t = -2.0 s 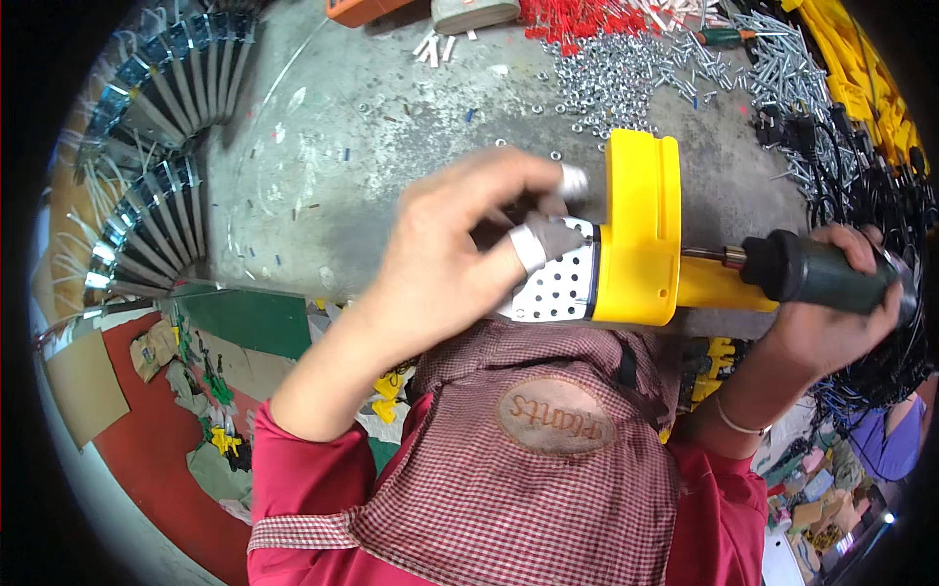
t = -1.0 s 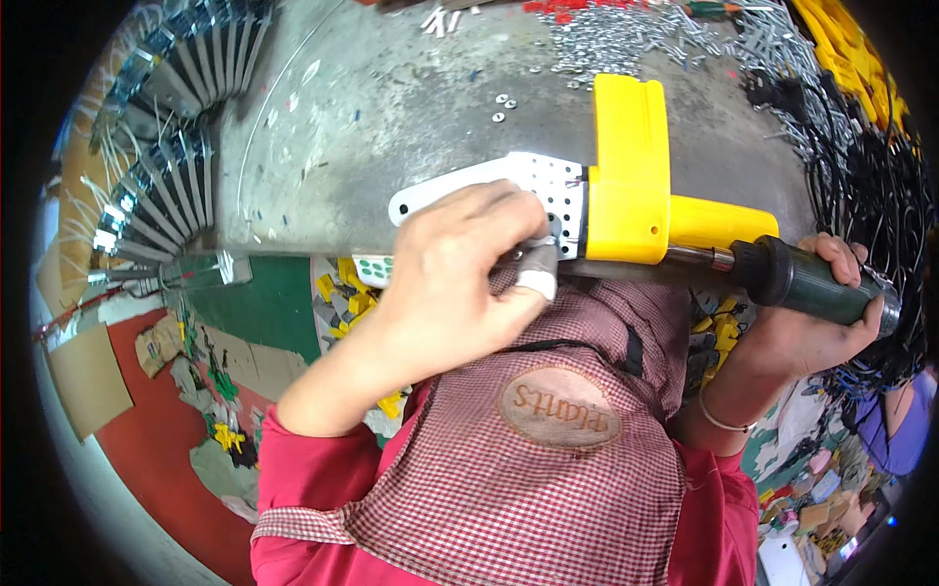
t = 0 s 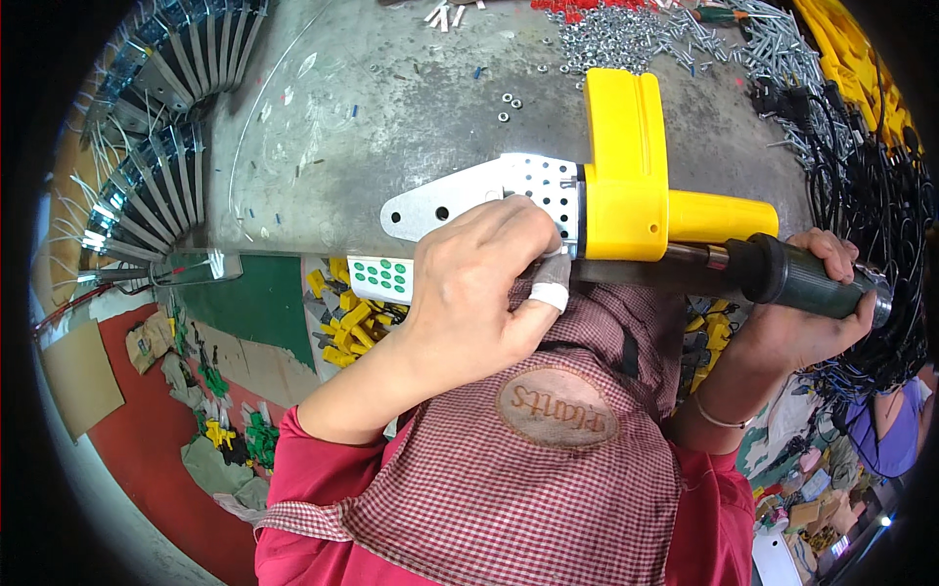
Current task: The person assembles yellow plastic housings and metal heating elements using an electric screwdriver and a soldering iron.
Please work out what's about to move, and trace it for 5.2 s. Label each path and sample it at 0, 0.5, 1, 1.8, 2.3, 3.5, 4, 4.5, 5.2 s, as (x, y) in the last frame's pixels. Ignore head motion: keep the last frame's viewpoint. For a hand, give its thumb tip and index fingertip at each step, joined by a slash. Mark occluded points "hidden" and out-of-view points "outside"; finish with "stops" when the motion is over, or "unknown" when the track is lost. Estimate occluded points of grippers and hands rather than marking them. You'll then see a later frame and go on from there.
yellow housing with metal heating plate: (602, 212) (597, 212) (592, 211) (589, 214) (595, 210) (543, 217) (550, 202) (554, 199) (589, 159)
dark green electric screwdriver: (792, 275) (793, 273) (793, 270) (794, 271) (794, 264) (751, 282) (874, 242) stops
left hand: (547, 268)/(533, 256) (542, 268)/(529, 255) (536, 272)/(527, 255) (537, 254)/(530, 240) (539, 252)/(539, 228) (508, 256)/(488, 255) (510, 265)/(506, 167) (525, 257)/(536, 142) (575, 331)/(608, 179)
right hand: (869, 300)/(853, 257) (870, 292)/(852, 252) (870, 287)/(850, 248) (871, 285)/(853, 241) (867, 271)/(848, 231) (860, 298)/(837, 250) (851, 278)/(892, 267) (901, 239)/(903, 241) unknown

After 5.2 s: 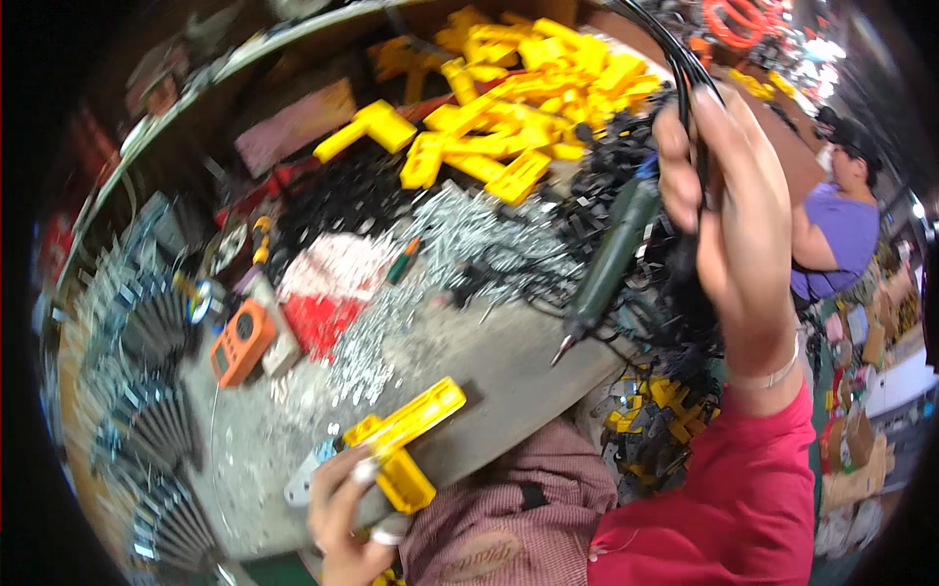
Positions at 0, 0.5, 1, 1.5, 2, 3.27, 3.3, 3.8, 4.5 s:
black power cord: (693, 146) (528, 379) (485, 372) (468, 373) (465, 370) (460, 380) (461, 379) (463, 376) (454, 382)
white insulating sleeve: hidden hidden hidden (312, 420) (322, 442) (354, 446) (353, 446) (356, 447) (415, 443)
left hand: (420, 522)/(363, 460) (457, 504)/(454, 480) (316, 431)/(308, 414) (301, 407)/(283, 387) (349, 432)/(314, 410) (342, 444)/(315, 409) (341, 444)/(315, 409) (350, 446)/(315, 415) (313, 432)/(295, 394)
right hand: (697, 89)/(670, 122) (576, 289)/(587, 250) (464, 457)/(466, 457) (432, 445)/(435, 449) (393, 426)/(397, 428) (399, 451)/(400, 452) (399, 451)/(400, 452) (399, 448)/(399, 451) (407, 470)/(398, 437)

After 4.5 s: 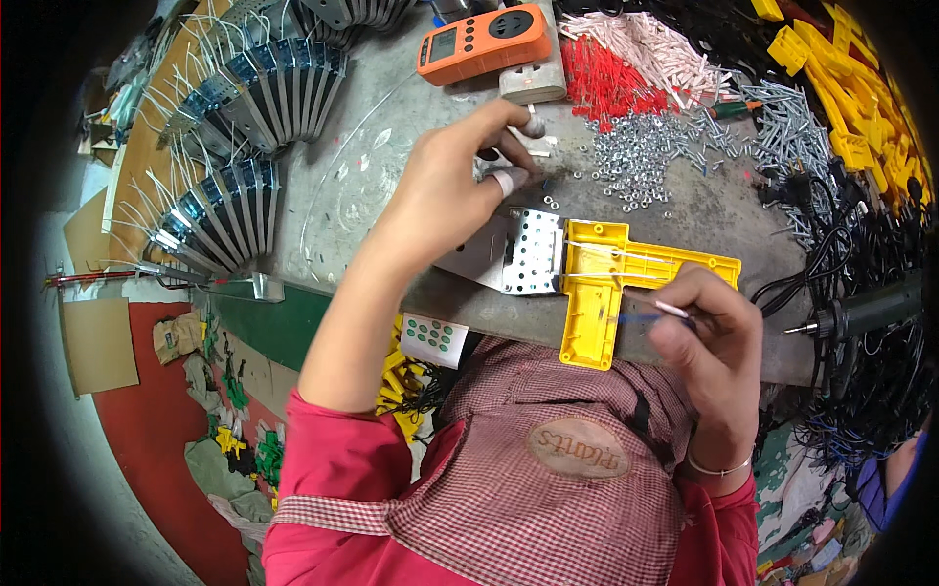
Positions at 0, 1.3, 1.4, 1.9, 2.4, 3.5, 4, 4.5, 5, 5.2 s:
black power cord: (782, 293) (794, 294) (793, 293) (792, 295) (793, 294) (807, 287) (798, 294) (804, 304) (786, 321) (780, 321)
white insulating sleeve: (671, 309) (703, 291) (710, 290) (693, 301) (659, 297) hidden hidden (734, 305) hidden hidden
white insulating sleeve: (537, 152) (602, 245) (602, 249) (625, 274) (658, 305) hidden hidden hidden hidden hidden
thin red wire with indicator light: hidden hidden hidden hidden hidden hidden (571, 114) (666, 216) (600, 264) (542, 232)
left hand: (518, 191)/(533, 132) (617, 272)/(615, 201) (615, 274)/(618, 205) (638, 293)/(610, 216) (624, 317)/(643, 255) (590, 121)/(586, 90) (554, 146)/(565, 108) (650, 230)/(648, 159) (617, 308)/(621, 185) (568, 257)/(579, 165)
right hand: (638, 332)/(647, 282) (659, 294)/(674, 296) (666, 286)/(682, 285) (656, 298)/(665, 296) (677, 321)/(682, 299) (780, 333)/(724, 354) (697, 295)/(672, 297) (683, 270)/(676, 238) (663, 286)/(672, 288) (627, 291)/(624, 270)

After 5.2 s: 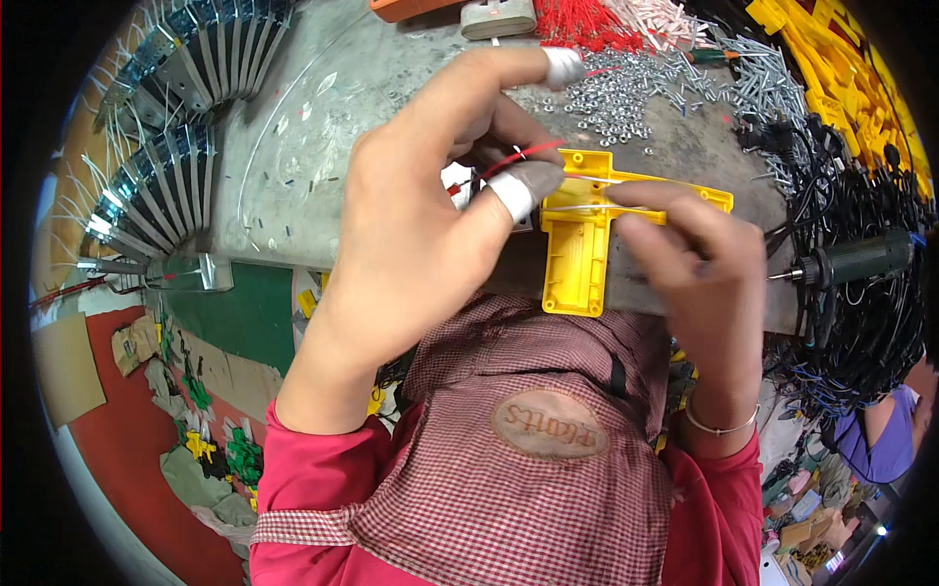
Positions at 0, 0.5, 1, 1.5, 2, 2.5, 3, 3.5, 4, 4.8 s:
black power cord: (785, 256) (760, 253) (777, 245) (782, 243) (780, 243) (776, 235) (768, 234) (764, 240) (770, 247) (792, 241)
thin red wire with indicator light: (516, 157) (556, 158) (614, 183) (623, 217) (562, 192) (575, 192) (585, 215) (595, 239) (575, 229) (580, 226)
left hand: (548, 187)/(560, 80) (542, 180)/(557, 115) (590, 206)/(604, 146) (593, 227)/(610, 157) (595, 216)/(589, 131) (595, 222)/(598, 114) (579, 240)/(659, 184) (588, 249)/(650, 178) (587, 251)/(624, 147) (590, 187)/(615, 101)
right hand: (612, 228)/(608, 204) (592, 255)/(608, 246) (644, 250)/(646, 229) (641, 242)/(648, 231) (647, 224)/(639, 210) (636, 229)/(641, 227) (636, 242)/(636, 227) (631, 272)/(641, 254) (634, 267)/(650, 256) (646, 232)/(652, 214)

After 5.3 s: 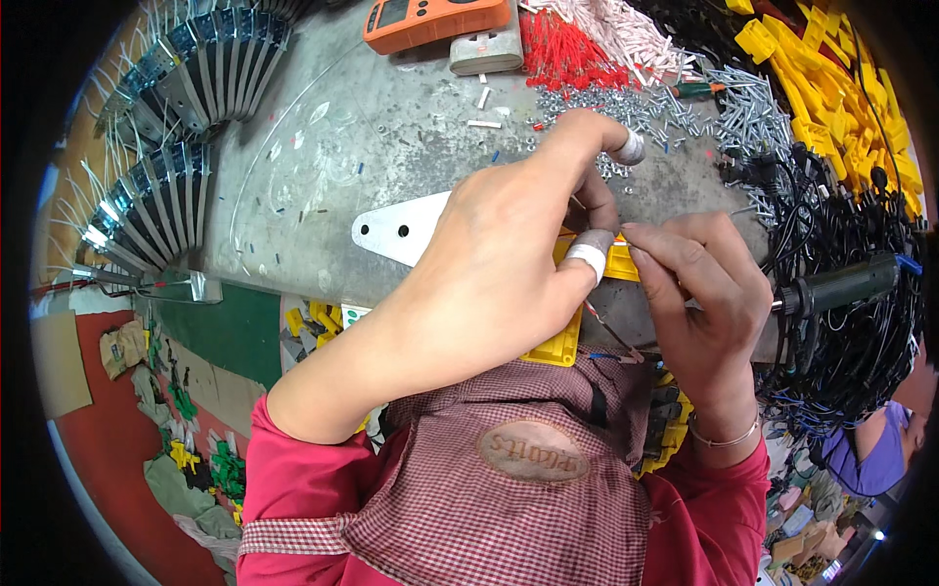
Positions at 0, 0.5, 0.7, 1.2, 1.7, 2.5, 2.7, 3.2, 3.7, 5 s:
black power cord: (773, 278) (773, 278) (773, 278) (760, 284) (762, 278) (765, 270) (761, 268) (728, 308) (698, 340) (698, 340)
thin red wire with indicator light: (569, 246) (559, 253) (554, 257) (548, 248) (559, 256) hidden hidden hidden (514, 297) (514, 297)
strand of solder wire: (264, 144) (264, 144) (264, 144) (264, 144) (264, 144) (264, 144) (264, 144) (264, 144) (257, 137) (300, 115)
left hand: (582, 235)/(615, 153) (585, 245)/(624, 185) (585, 242)/(606, 173) (589, 266)/(594, 183) (578, 263)/(618, 174) (564, 259)/(636, 194) (569, 265)/(621, 187) (575, 279)/(645, 223) (232, 273)/(239, 241) (416, 195)/(439, 152)
right hand: (642, 255)/(643, 233) (630, 261)/(640, 261) (615, 347)/(629, 323) (621, 280)/(623, 261) (621, 264)/(622, 262) (610, 292)/(618, 270) (615, 279)/(624, 260) (624, 283)/(631, 278) (719, 257)/(720, 238) outside

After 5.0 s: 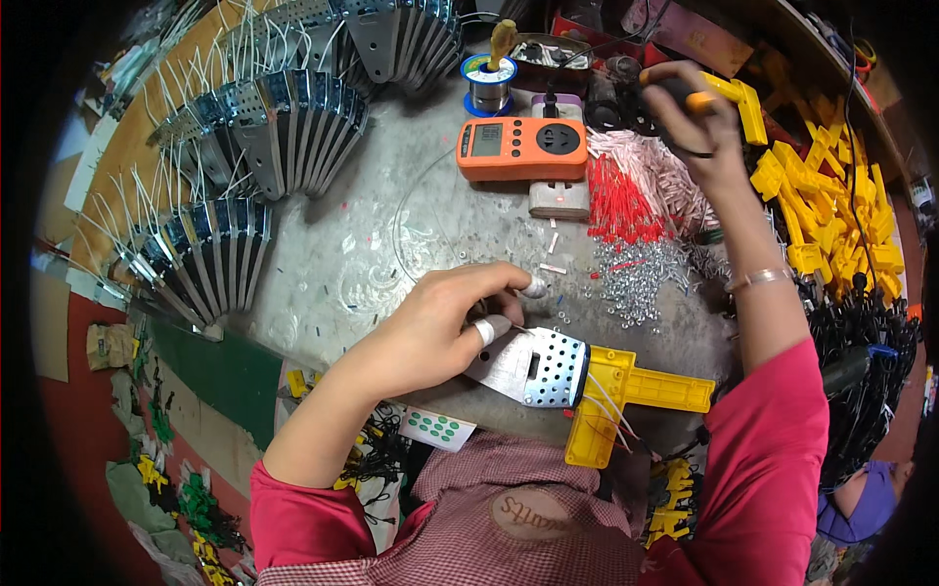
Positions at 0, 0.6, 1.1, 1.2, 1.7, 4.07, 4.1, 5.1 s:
black power cord: (695, 439) (695, 439) (695, 439) (695, 439) (695, 439) (731, 380) (738, 374) (759, 396)
white insulating sleeve: hidden (657, 455) (657, 455) (657, 455) (657, 455) (660, 410) (663, 406) (660, 399)
white insulating sleeve: hidden hidden hidden hidden hidden (669, 403) (670, 400) (673, 374)
thin red wire with indicator light: (590, 422) (590, 422) (590, 422) (590, 422) (590, 422) hidden hidden (632, 375)
strand of solder wire: (399, 227) (532, 306) (538, 308) (541, 308) (542, 306) (379, 290) stops
black and orange soldering iron: (681, 97) (790, 383) (763, 383) (762, 383) (777, 397) hidden hidden hidden
left hand: (497, 323)/(522, 290) (583, 380)/(629, 367) (592, 389)/(633, 371) (597, 390)/(637, 372) (587, 396)/(625, 373) (610, 397)/(625, 381) (605, 393)/(618, 376) (631, 391)/(638, 359)
right hand: (651, 94)/(658, 71) (857, 350)/(833, 325) (825, 351)/(800, 335) (827, 349)/(800, 335) (841, 369)/(815, 351) (660, 424)/(663, 411) (663, 417)/(665, 405) (676, 383)/(679, 387)

